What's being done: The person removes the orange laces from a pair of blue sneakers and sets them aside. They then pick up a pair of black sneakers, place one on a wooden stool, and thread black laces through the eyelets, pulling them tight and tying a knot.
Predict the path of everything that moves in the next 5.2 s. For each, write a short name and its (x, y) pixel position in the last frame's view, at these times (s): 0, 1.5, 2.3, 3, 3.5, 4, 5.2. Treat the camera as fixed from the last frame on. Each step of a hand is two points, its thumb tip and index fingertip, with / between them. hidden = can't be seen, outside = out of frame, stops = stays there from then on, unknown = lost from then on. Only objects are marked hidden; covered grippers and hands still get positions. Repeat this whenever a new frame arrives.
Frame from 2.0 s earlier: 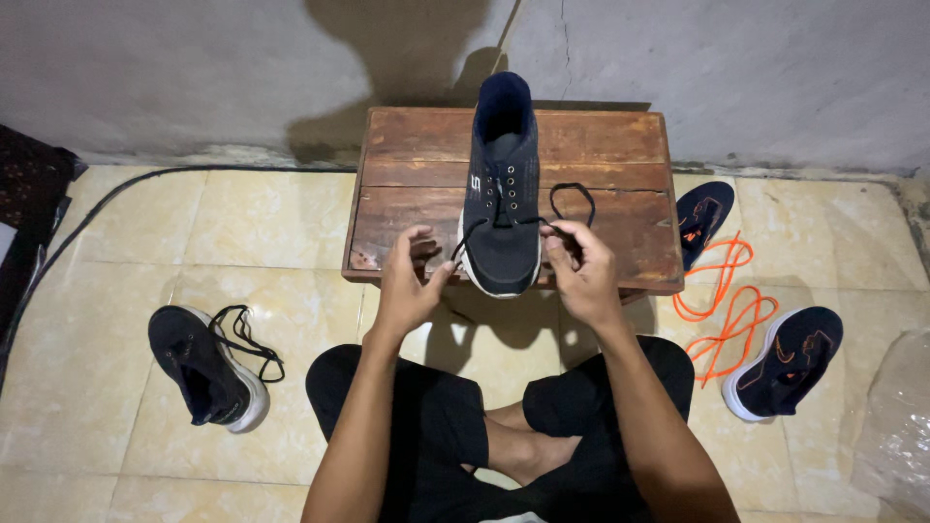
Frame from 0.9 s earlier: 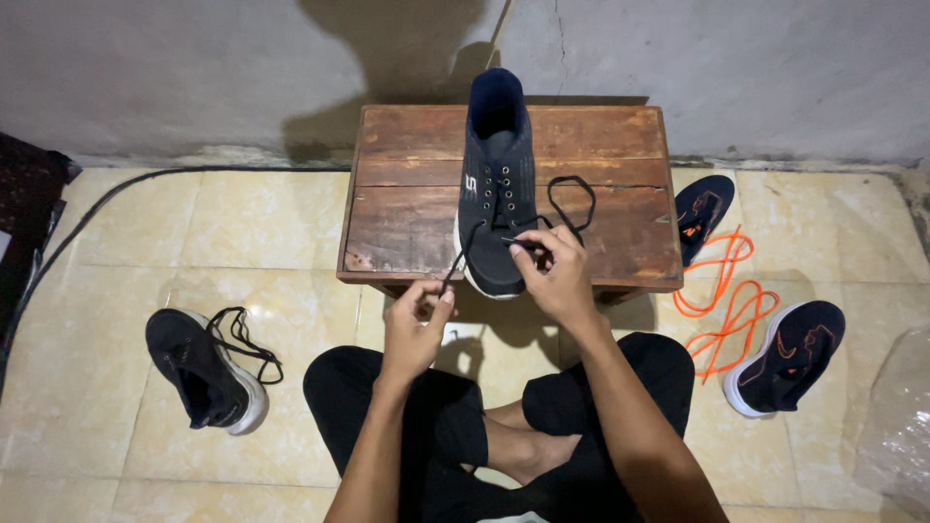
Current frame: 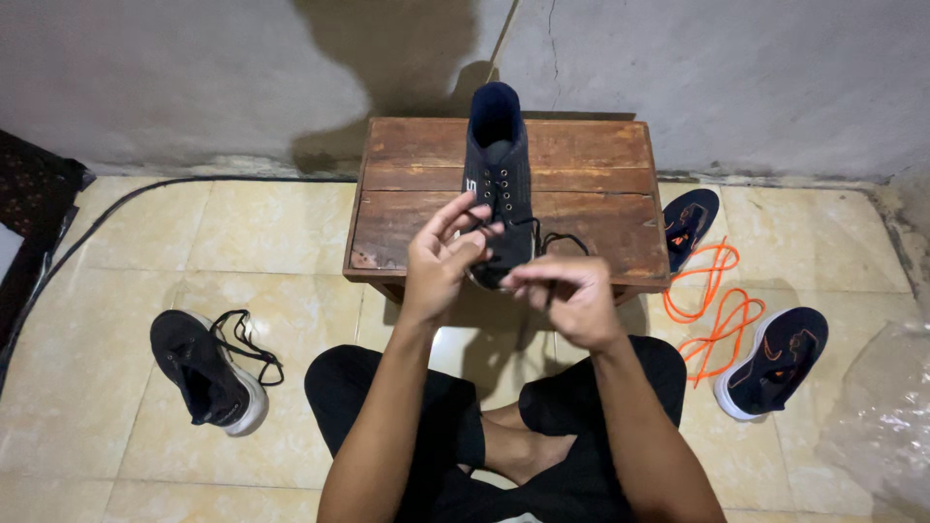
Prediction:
black shoelace: (514, 230) (521, 237) (526, 244) (538, 241) (519, 221) (525, 204) (528, 219)
left hand: (479, 238)/(470, 195) (513, 250)/(515, 241) (530, 272)/(532, 281) (494, 258)/(499, 282) (486, 220)/(504, 240) (511, 205)/(528, 212) (500, 267)/(487, 204)
right hand: (527, 286)/(516, 276) (537, 232)/(529, 220) (547, 223)/(534, 221) (646, 179)/(634, 174) (556, 233)/(556, 220) (516, 223)/(516, 209) (540, 190)/(534, 196)

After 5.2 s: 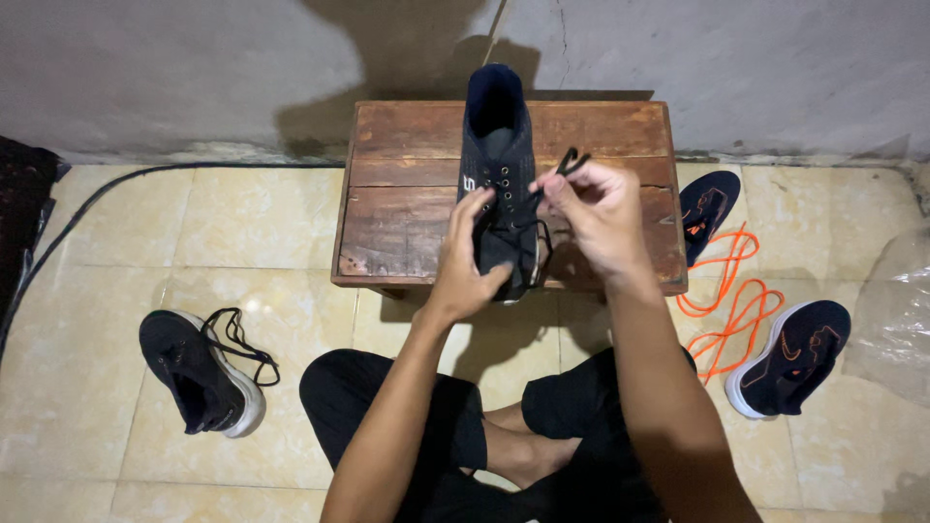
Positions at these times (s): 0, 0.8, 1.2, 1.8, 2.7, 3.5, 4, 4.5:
black shoelace: (535, 211) (530, 196) (531, 194) (533, 191) (543, 196) (531, 171) (528, 187) (528, 187)
left hand: (505, 262)/(491, 193) (481, 228)/(471, 207) (458, 208)/(456, 210) (520, 185)/(531, 201) (517, 216)/(522, 230) (489, 191)/(502, 196) (505, 220)/(505, 216) (497, 224)/(491, 210)
right hand: (548, 179)/(542, 185) (564, 143)/(552, 149) (582, 129)/(572, 133) (526, 185)/(526, 193) (623, 109)/(614, 127) (531, 206)/(527, 194) (508, 219)/(511, 219) (520, 192)/(521, 196)

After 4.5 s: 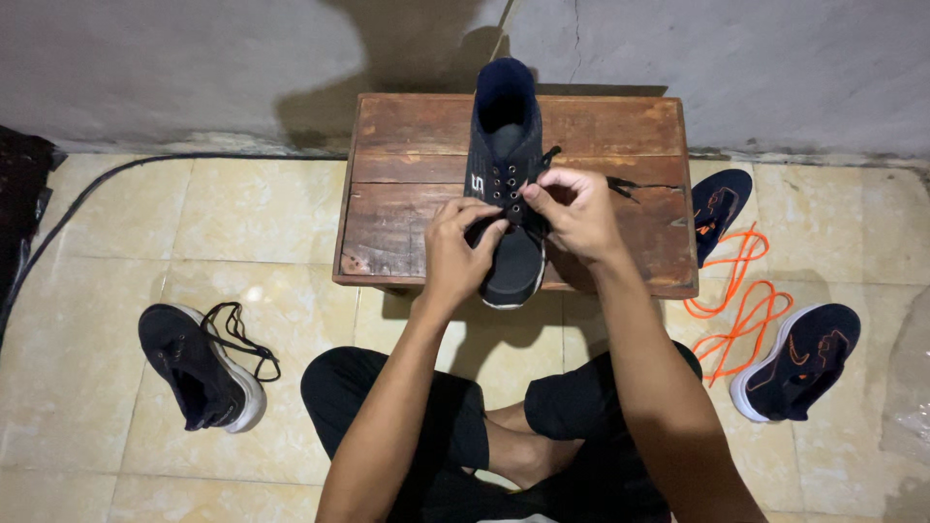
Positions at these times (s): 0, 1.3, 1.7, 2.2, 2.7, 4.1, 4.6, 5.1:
black shoelace: (535, 186) (523, 172) (521, 169) (521, 164) (518, 164) (548, 217) (559, 261) (534, 259)
left hand: (503, 223)/(497, 209) (495, 224)/(487, 219) (500, 223)/(482, 209) (548, 270)/(469, 194) (548, 273)/(471, 195) (530, 219)/(537, 201) (542, 266)/(548, 263) (538, 229)/(550, 237)
right hand: (526, 191)/(527, 195) (514, 139)/(519, 143) (518, 126)/(518, 138) (513, 124)/(513, 130) (510, 120)/(512, 128) (521, 263)/(515, 246) (633, 185)/(616, 187) (528, 255)/(530, 279)

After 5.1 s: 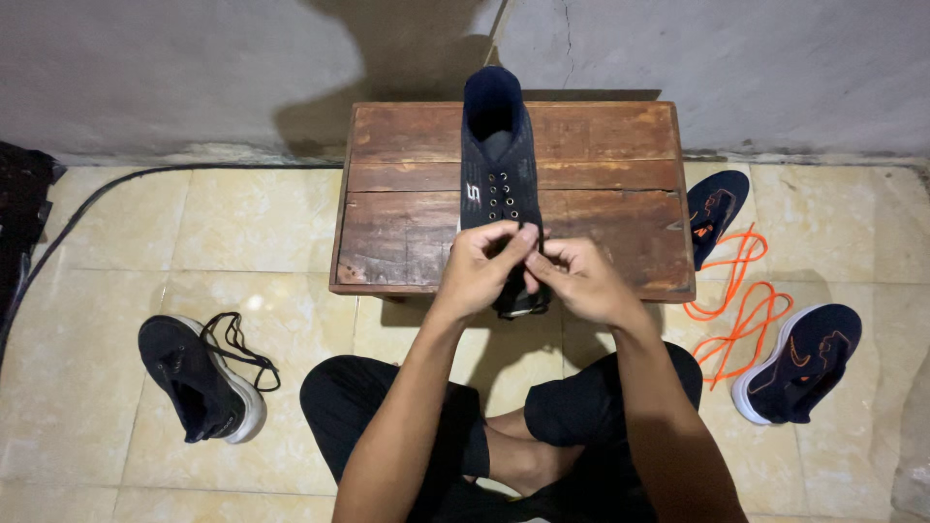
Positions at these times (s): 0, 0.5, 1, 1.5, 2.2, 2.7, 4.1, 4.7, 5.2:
black shoelace: (529, 261) (498, 239) (493, 238) (485, 236) (479, 238) (478, 241) (468, 245) (509, 155) (509, 155)
left hand: (531, 232)/(544, 240) (375, 207)/(395, 196) (360, 230)/(385, 233) (405, 208)/(412, 204) (451, 248)/(458, 202) (478, 259)/(467, 224) (488, 273)/(462, 199) (496, 248)/(493, 235) (516, 247)/(477, 202)
right hand: (523, 258)/(525, 282) (639, 205)/(626, 183) (595, 234)/(581, 239) (527, 235)/(526, 229) (511, 237)/(513, 222) (525, 230)/(519, 217) (522, 238)/(514, 225) (545, 205)/(545, 201) (521, 242)/(526, 231)

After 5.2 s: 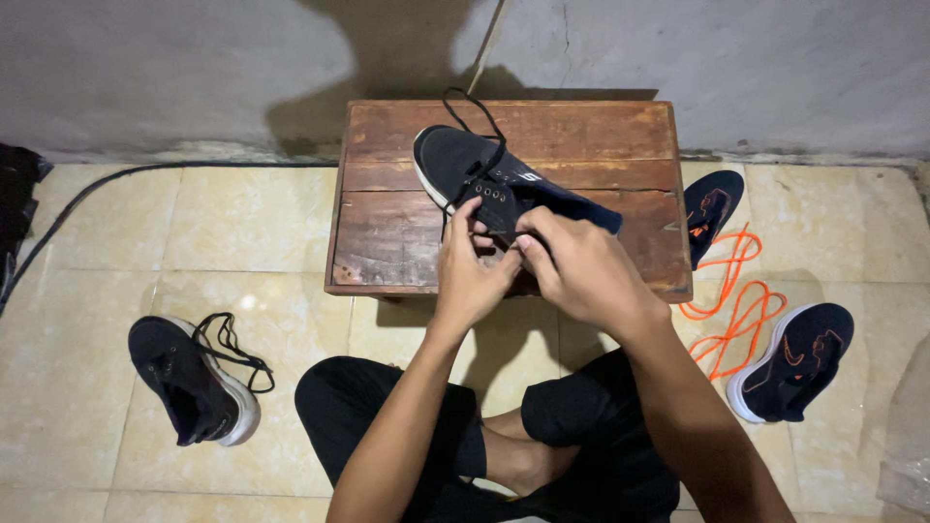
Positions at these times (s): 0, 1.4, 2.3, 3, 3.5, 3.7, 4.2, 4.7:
black sneaker with white S logo: (509, 192) (510, 243) (520, 204) (508, 178) (506, 190) (507, 205) (514, 214) (513, 215)
black shoelace: (480, 169) (480, 169) (480, 169) (480, 169) (480, 169) (480, 169) (542, 170) (538, 171)
left hand: (518, 246)/(480, 200) (472, 193)/(460, 172) (541, 253)/(515, 208) (541, 210)/(546, 195) (560, 219)/(558, 204) (562, 216)/(566, 205) (507, 210)/(468, 162) (495, 249)/(477, 188)
right hand: (525, 242)/(529, 230) (544, 275)/(526, 264) (567, 214)/(575, 208) (582, 222)/(584, 194) (553, 238)/(549, 191) (564, 246)/(553, 196) (604, 284)/(572, 259) (573, 295)/(571, 285)

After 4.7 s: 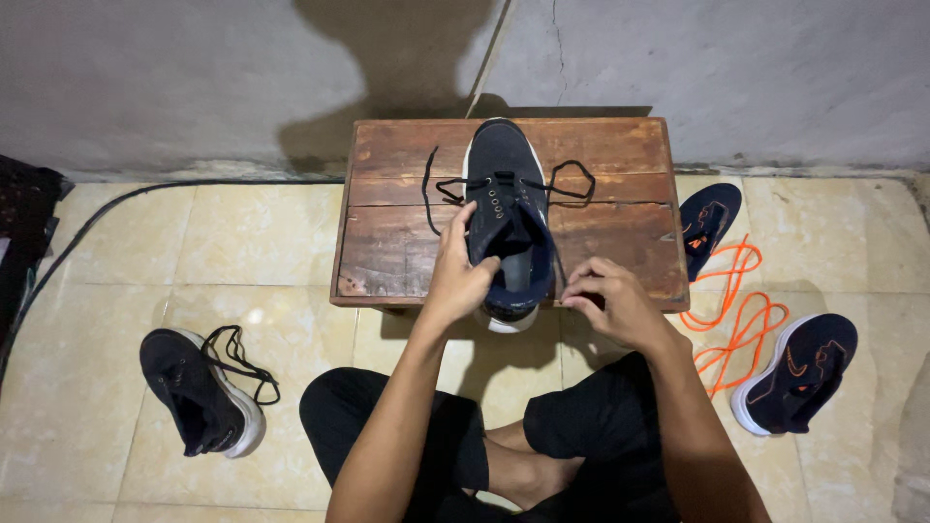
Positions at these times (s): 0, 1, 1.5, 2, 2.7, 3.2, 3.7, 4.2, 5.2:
black sneaker with white S logo: (507, 227) (508, 242) (502, 242) (501, 245) (504, 244) (503, 245) (504, 260) (507, 269) (505, 272)
black shoelace: (519, 183) (516, 198) (486, 190) (485, 196) (486, 196) (477, 205) (473, 223) (465, 230) (450, 231)
left hand: (491, 260)/(472, 201) (510, 254)/(480, 195) (471, 223)/(466, 196) (465, 233)/(465, 208) (475, 210)/(479, 201) (428, 206)/(443, 209) (379, 217)/(396, 217) (371, 220)/(344, 216) (402, 223)/(405, 223)
right hand: (568, 304)/(566, 295) (564, 188)/(559, 181) (507, 198)/(506, 190) (496, 216)/(493, 208) (494, 207)/(505, 201) (493, 236)/(483, 217) (507, 267)/(494, 245) (512, 272)/(498, 248) (516, 267)/(496, 251)

